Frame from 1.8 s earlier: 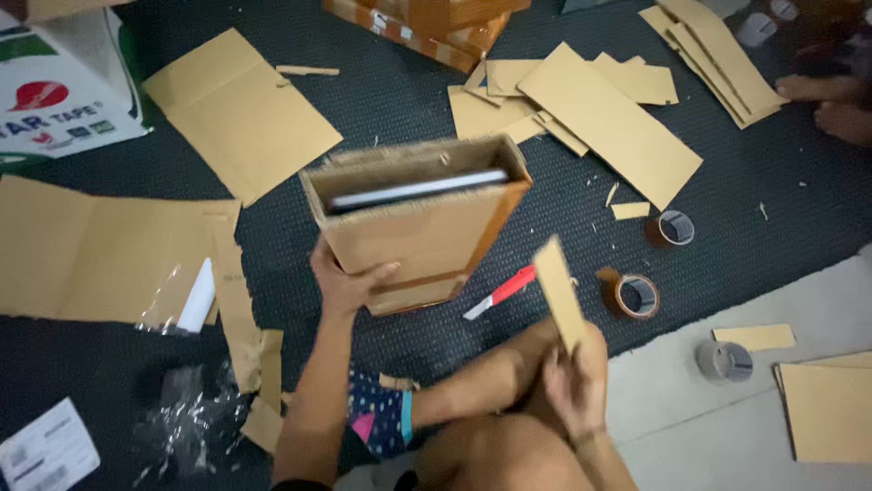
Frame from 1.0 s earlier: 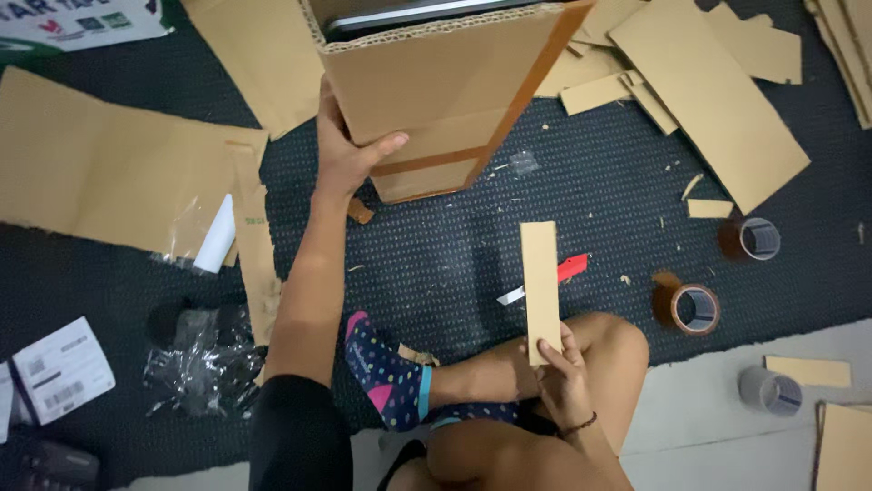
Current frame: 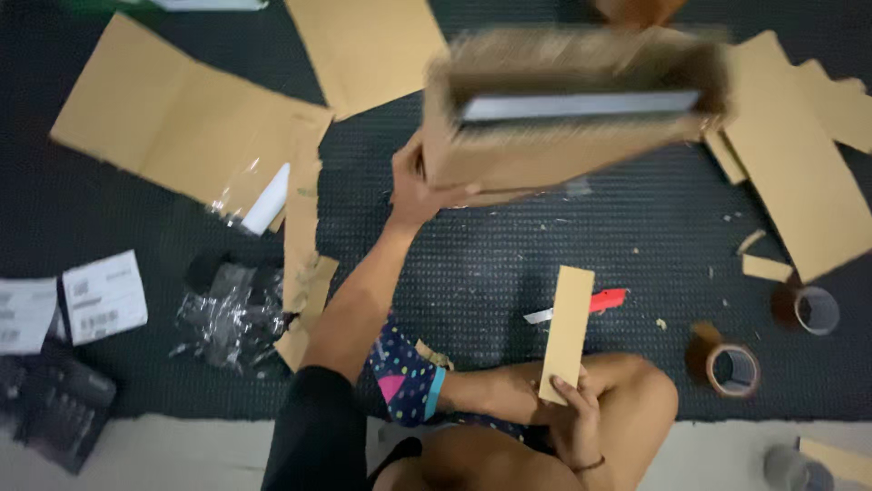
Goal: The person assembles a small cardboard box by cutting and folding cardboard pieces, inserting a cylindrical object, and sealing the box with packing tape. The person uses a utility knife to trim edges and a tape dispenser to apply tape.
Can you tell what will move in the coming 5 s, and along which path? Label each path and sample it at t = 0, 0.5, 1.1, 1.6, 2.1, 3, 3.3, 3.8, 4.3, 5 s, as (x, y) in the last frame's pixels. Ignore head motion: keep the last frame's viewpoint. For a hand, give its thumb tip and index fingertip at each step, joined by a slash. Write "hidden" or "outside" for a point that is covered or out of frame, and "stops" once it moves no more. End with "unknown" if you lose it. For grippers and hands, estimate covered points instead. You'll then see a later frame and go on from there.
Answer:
long cardboard box with brown tape bands: (572, 116) (382, 97) (353, 144) (365, 192) stops
rectangular cardboard strip: (567, 334) (567, 330) (545, 285) (504, 258) (514, 241) (521, 279) (518, 281) (521, 279) (524, 283) (518, 270)
red utility knife: (589, 303) (589, 303) (589, 303) (582, 307) (591, 286) (546, 316) (542, 316) (542, 314) (544, 307) (542, 297)
left hand: (483, 181)/(456, 133) (415, 95)/(380, 57) (399, 171)/(399, 138) (515, 247)/(514, 193) (519, 218)/(523, 203) (530, 280)/(530, 271) (528, 279)/(531, 271) (527, 273)/(529, 267) (529, 281)/(531, 275) (526, 266)/(527, 264)
right hand: (558, 382)/(559, 364) (561, 374)/(562, 363) (541, 335)/(555, 314) (585, 322)/(579, 291) (597, 290)/(585, 284) (537, 330)/(549, 308) (532, 331)/(544, 311) (532, 330)/(546, 309) (533, 324)/(544, 307) (534, 316)/(545, 302)

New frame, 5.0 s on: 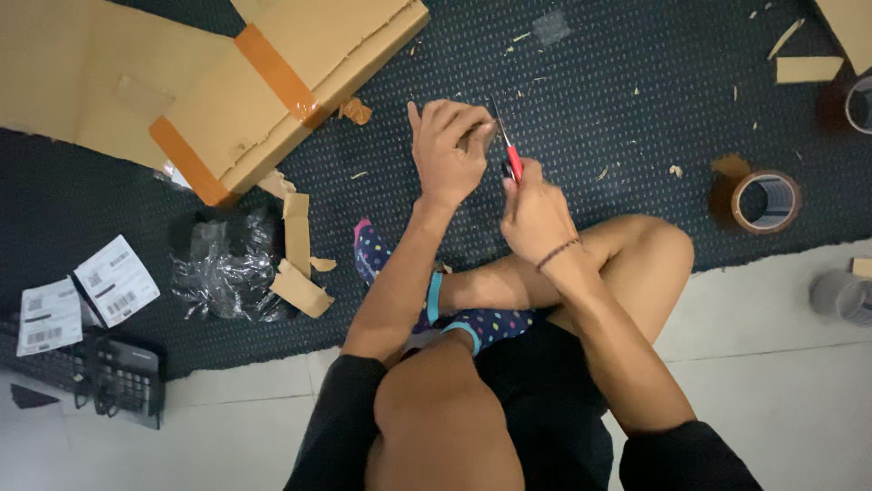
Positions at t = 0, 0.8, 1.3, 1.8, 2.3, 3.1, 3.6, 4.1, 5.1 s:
rectangular cardboard strip: (477, 132) (486, 127) (480, 122) (474, 120) (480, 118) (479, 108) (466, 113) (477, 116) (474, 119)
red utility knife: (511, 155) (515, 145) (513, 160) (505, 153) (508, 154) (509, 156) (496, 138) (505, 148) (507, 158)
left hand: (486, 125)/(485, 121) (494, 120)/(493, 119) (487, 113)/(488, 112) (485, 112)/(482, 108) (486, 119)/(480, 112) (485, 108)/(477, 108) (477, 114)/(465, 99) (485, 121)/(467, 114) (478, 127)/(470, 114)
right hand: (509, 181)/(519, 162) (511, 170)/(522, 155) (508, 181)/(514, 163) (500, 172)/(507, 149) (504, 175)/(513, 153) (505, 177)/(515, 164) (494, 161)/(503, 150) (501, 170)/(511, 158) (504, 179)/(513, 167)

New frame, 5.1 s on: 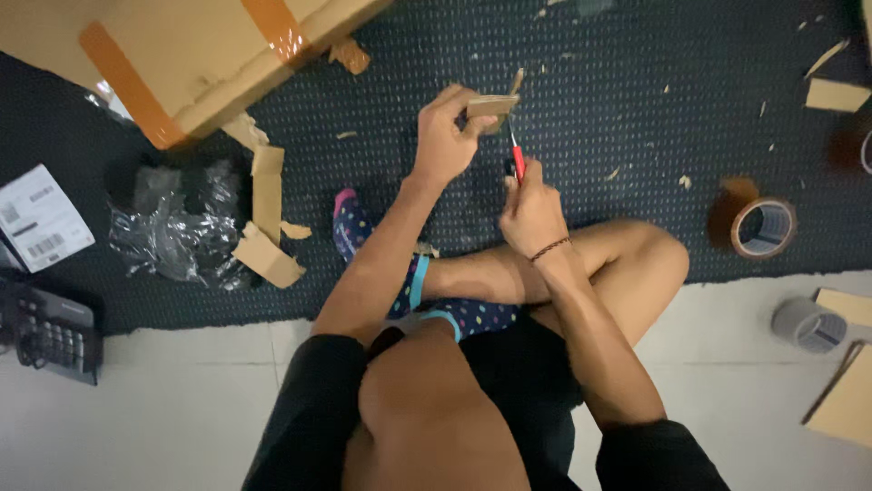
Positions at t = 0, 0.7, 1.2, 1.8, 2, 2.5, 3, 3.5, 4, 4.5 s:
rectangular cardboard strip: (490, 108) (504, 120) (504, 120) (502, 109) (491, 97) (494, 99) (496, 108) (502, 99) (491, 96) (488, 115)
red utility knife: (518, 157) (519, 150) (513, 145) (512, 142) (509, 146) (508, 141) (505, 143) (504, 142) (502, 144) (502, 156)
right hand: (510, 178)/(522, 166) (511, 169)/(523, 162) (507, 165)/(518, 160) (505, 163)/(518, 157) (500, 162)/(510, 159) (498, 149)/(509, 143) (496, 157)/(511, 153) (492, 144)/(504, 140) (490, 151)/(502, 147) (491, 160)/(501, 156)

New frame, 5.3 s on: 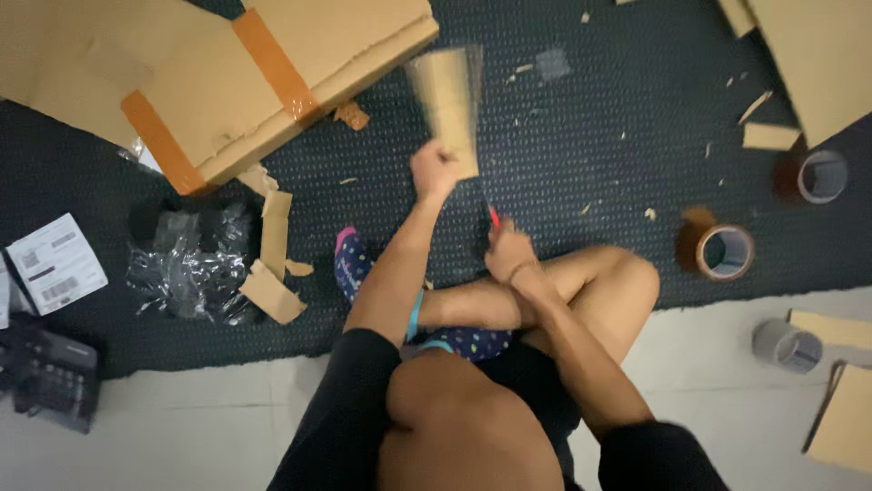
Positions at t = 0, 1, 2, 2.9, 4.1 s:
long cardboard box with brown tape bands: (279, 79) (279, 79) (279, 79) (267, 51) (389, 143)
rectangular cardboard strip: (448, 113) (463, 122) (618, 129) (596, 252) (597, 207)
red utility knife: (493, 218) (587, 185) stops
thin cardboard sliver: hidden (622, 121) (614, 268) stops
left hand: (455, 135)/(444, 129) (493, 195)/(493, 177) (375, 222)/(383, 218) (385, 28)/outside (321, 181)/outside
right hand: (491, 230)/(503, 225) (526, 209)/(524, 207) (605, 122)/(617, 105) (609, 242)/(588, 213) (598, 234)/(591, 149)

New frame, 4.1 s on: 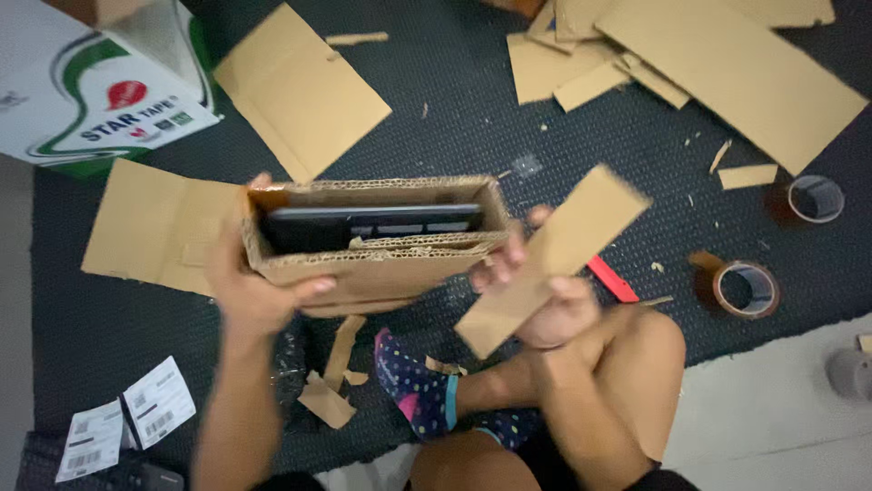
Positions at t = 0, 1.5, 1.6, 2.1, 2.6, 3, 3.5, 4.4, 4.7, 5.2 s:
long cardboard box with brown tape bands: (371, 245) (530, 278) (536, 272) (419, 194) (320, 229) (409, 242) (479, 229) (506, 213) (490, 209) (490, 209)
rectangular cardboard strip: (552, 262) (820, 280) (816, 262) (647, 216) (638, 238) stops
roll of brown packing tape: (743, 289) (743, 289) (743, 289) (743, 289) (743, 289) (743, 289) (734, 279) (758, 292) (646, 269) (430, 321)
left hand: (335, 282)/(262, 183) (497, 350)/(401, 242) (510, 338)/(388, 237) (364, 192)/(271, 163) (186, 246)/(175, 261) (300, 295)/(305, 295) (381, 269)/(369, 270) (421, 256)/(375, 253) (439, 319)/(409, 299) (443, 312)/(440, 280)
right hand: (561, 283)/(537, 219) (748, 354)/(729, 226) (783, 335)/(757, 218) (636, 243)/(663, 196) (476, 260)/(479, 257) (526, 223)/(542, 211) (698, 286)/(752, 247) (727, 272)/(750, 251) (685, 244)/(699, 238) (408, 244)/(408, 238)

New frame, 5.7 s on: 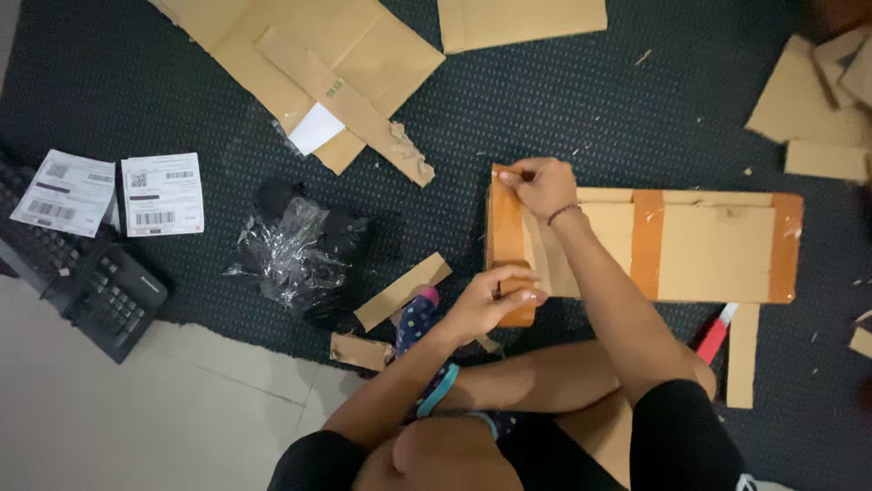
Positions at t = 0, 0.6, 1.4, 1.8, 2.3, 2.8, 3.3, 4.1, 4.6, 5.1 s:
long cardboard box with brown tape bands: (644, 245) (644, 245) (643, 239) (649, 243) (659, 246) (667, 250) (666, 257) (676, 263) (686, 266) (721, 295)
roll of brown packing tape: (515, 300) (508, 295) (503, 302) (511, 334) (520, 341) (529, 350) (533, 367) (530, 355) (547, 359) (591, 432)
left hand: (529, 294)/(537, 281) (525, 288)/(529, 274) (493, 186)/(494, 189) (498, 197)/(495, 202) (504, 192)/(506, 199) (515, 185)/(513, 199) (516, 182)/(523, 186) (522, 193)/(531, 199) (541, 176)/(538, 170) (512, 308)/(549, 256)
right hand: (503, 173)/(511, 170) (490, 177)/(493, 183) (516, 249)/(495, 254) (525, 290)/(506, 302) (529, 296)/(508, 302) (517, 301)/(500, 293) (525, 319)/(510, 313) (514, 301)/(501, 297) (532, 309)/(513, 308) (573, 384)/(558, 366)

